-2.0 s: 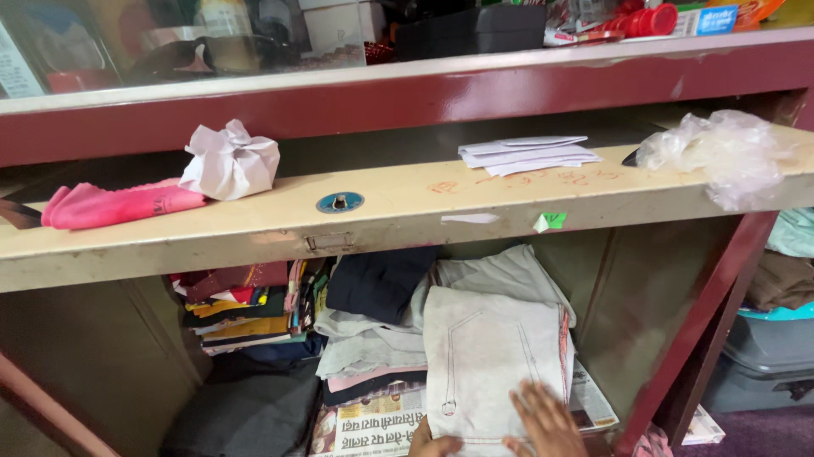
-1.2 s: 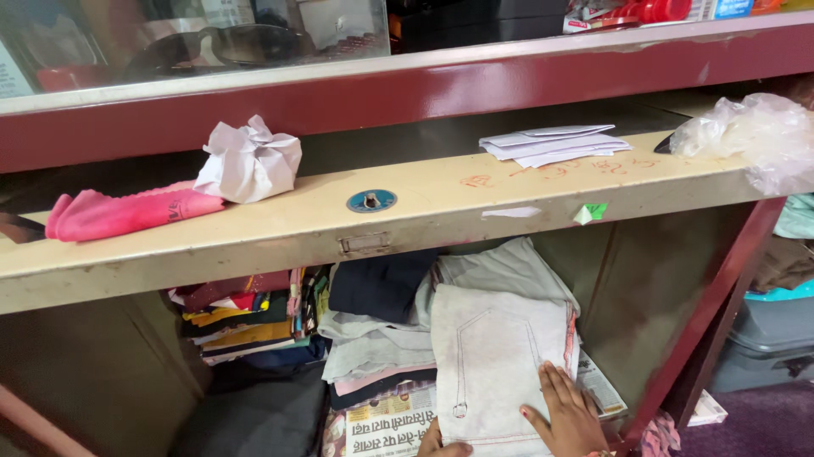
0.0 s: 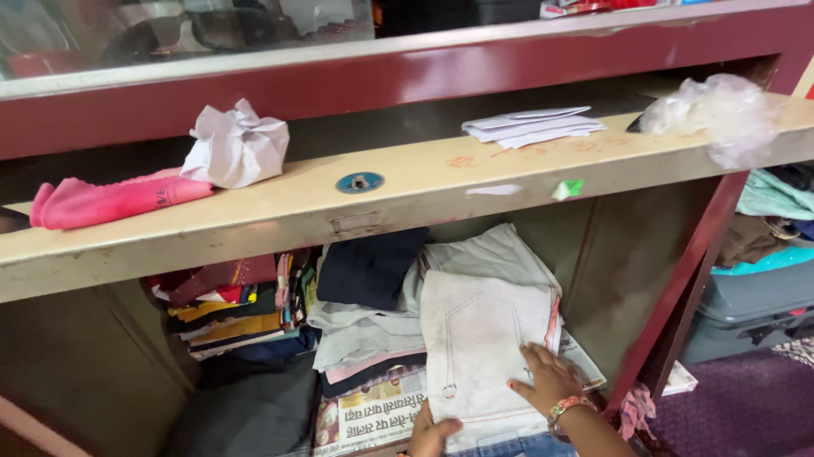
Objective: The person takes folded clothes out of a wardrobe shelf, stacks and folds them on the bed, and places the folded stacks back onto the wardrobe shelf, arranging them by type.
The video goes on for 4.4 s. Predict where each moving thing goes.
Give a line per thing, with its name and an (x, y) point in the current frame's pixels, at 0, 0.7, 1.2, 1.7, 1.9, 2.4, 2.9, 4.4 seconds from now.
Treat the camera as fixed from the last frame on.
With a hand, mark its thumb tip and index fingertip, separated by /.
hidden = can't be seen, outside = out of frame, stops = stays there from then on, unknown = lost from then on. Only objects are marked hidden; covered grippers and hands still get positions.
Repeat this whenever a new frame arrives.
folded inside-out jeans stack: (487, 362) (497, 368) (515, 411) (507, 456) outside outside outside outside
left hand: (455, 426)/(450, 391) (466, 423)/(455, 394) outside/(479, 440) outside outside outside outside outside
right hand: (510, 381)/(523, 343) (545, 380)/(551, 352) (595, 412)/(577, 405) outside/(543, 450) outside/(542, 448) outside outside outside

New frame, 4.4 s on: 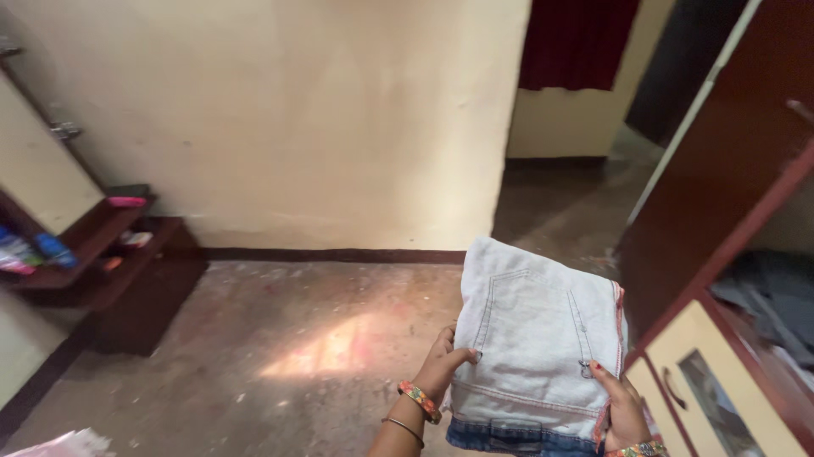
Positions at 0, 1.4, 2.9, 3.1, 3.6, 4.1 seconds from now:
folded inside-out jeans stack: (537, 349) outside outside outside hidden outside
left hand: (472, 353)/(470, 330) outside unknown
right hand: (597, 365)/(583, 358) (292, 424)/(295, 427) outside outside outside outside

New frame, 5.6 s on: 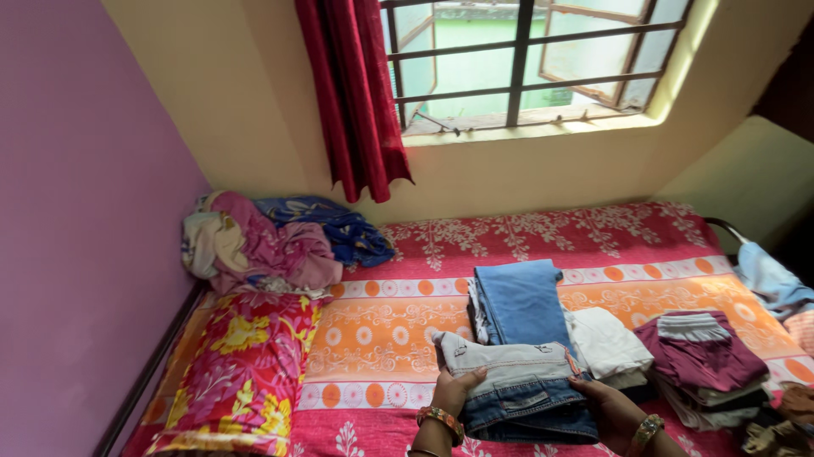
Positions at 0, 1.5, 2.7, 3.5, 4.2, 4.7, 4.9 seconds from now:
folded inside-out jeans stack: (511, 376) (535, 244) (530, 292) (524, 291) (523, 303) stops
left hand: (482, 371)/(475, 356) (508, 259)/(501, 260) (523, 345)/(501, 310) (515, 366)/(511, 324) (521, 395)/(508, 356) (496, 406)/(495, 370) (491, 403)/(489, 369)
right hand: (572, 381)/(557, 390) (586, 257)/(578, 248) (558, 328)/(575, 304) (533, 342)/(540, 310) (550, 376)/(551, 347) (598, 373)/(604, 357) (613, 364)/(617, 349)

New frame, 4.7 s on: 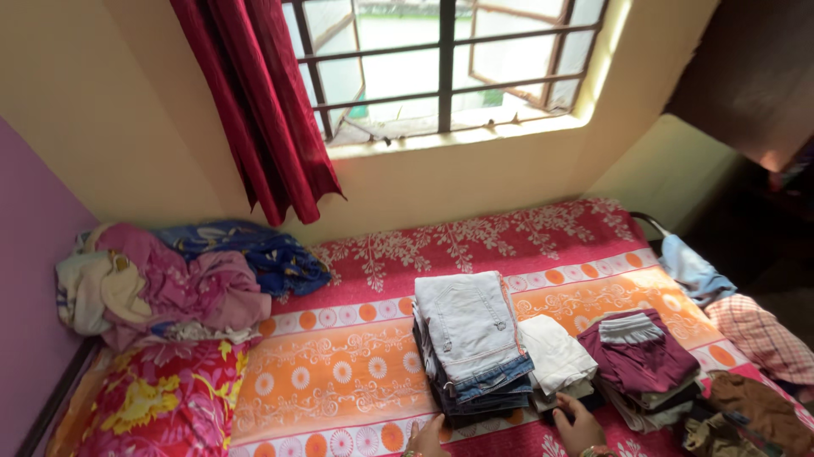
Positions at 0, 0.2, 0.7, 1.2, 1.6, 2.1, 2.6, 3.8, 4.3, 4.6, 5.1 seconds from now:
left hand: (449, 455)/(445, 411) (443, 456)/(438, 413) (523, 427)/(510, 391) outside outside outside outside unknown
right hand: (550, 405)/(555, 385) (564, 400)/(567, 380) (688, 453)/(680, 429) outside outside unknown

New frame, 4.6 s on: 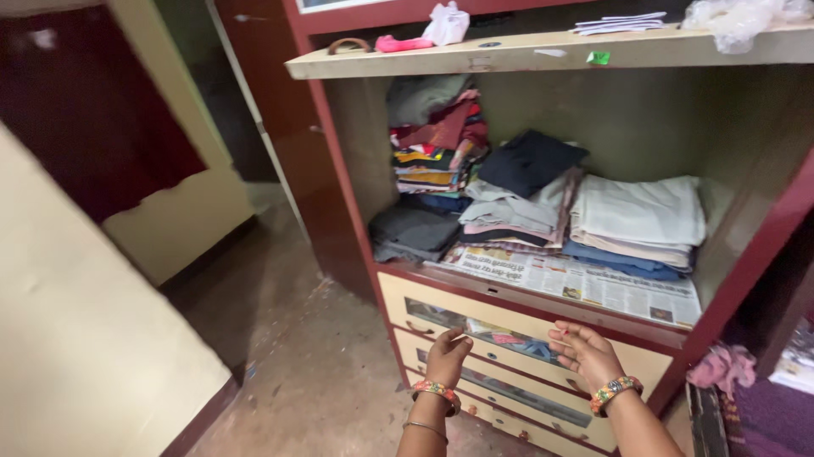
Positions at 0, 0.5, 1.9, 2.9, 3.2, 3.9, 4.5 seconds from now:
folded white clothes stack: (639, 216) (639, 216) (639, 216) (625, 202) stops
left hand: (470, 340)/(462, 328) (497, 335)/(489, 321) (535, 242)/(547, 206) (536, 252)/(546, 206) (536, 256)/(545, 208) (538, 253)/(545, 207) (534, 245)/(546, 206)
right hand: (567, 333)/(558, 325) (597, 325)/(590, 318) (580, 262)/(603, 222) (581, 241)/(598, 221) (593, 232)/(610, 219) stops

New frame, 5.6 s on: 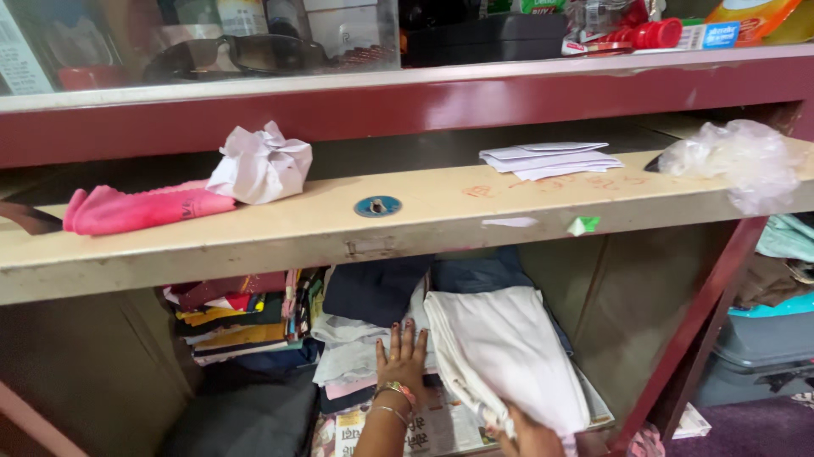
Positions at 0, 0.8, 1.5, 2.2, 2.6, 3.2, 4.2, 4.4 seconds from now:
folded white clothes stack: (506, 355) (507, 399) stops
left hand: (430, 396)/(422, 328) (486, 412)/(459, 365) (475, 407)/(454, 365) stops
right hand: (496, 425)/(500, 391) (511, 429)/(509, 407) (540, 335)/(545, 335) (555, 330)/(557, 335) (551, 322)/(554, 341) (562, 318)/(562, 342) (561, 324)/(560, 317) (538, 327)/(538, 322)

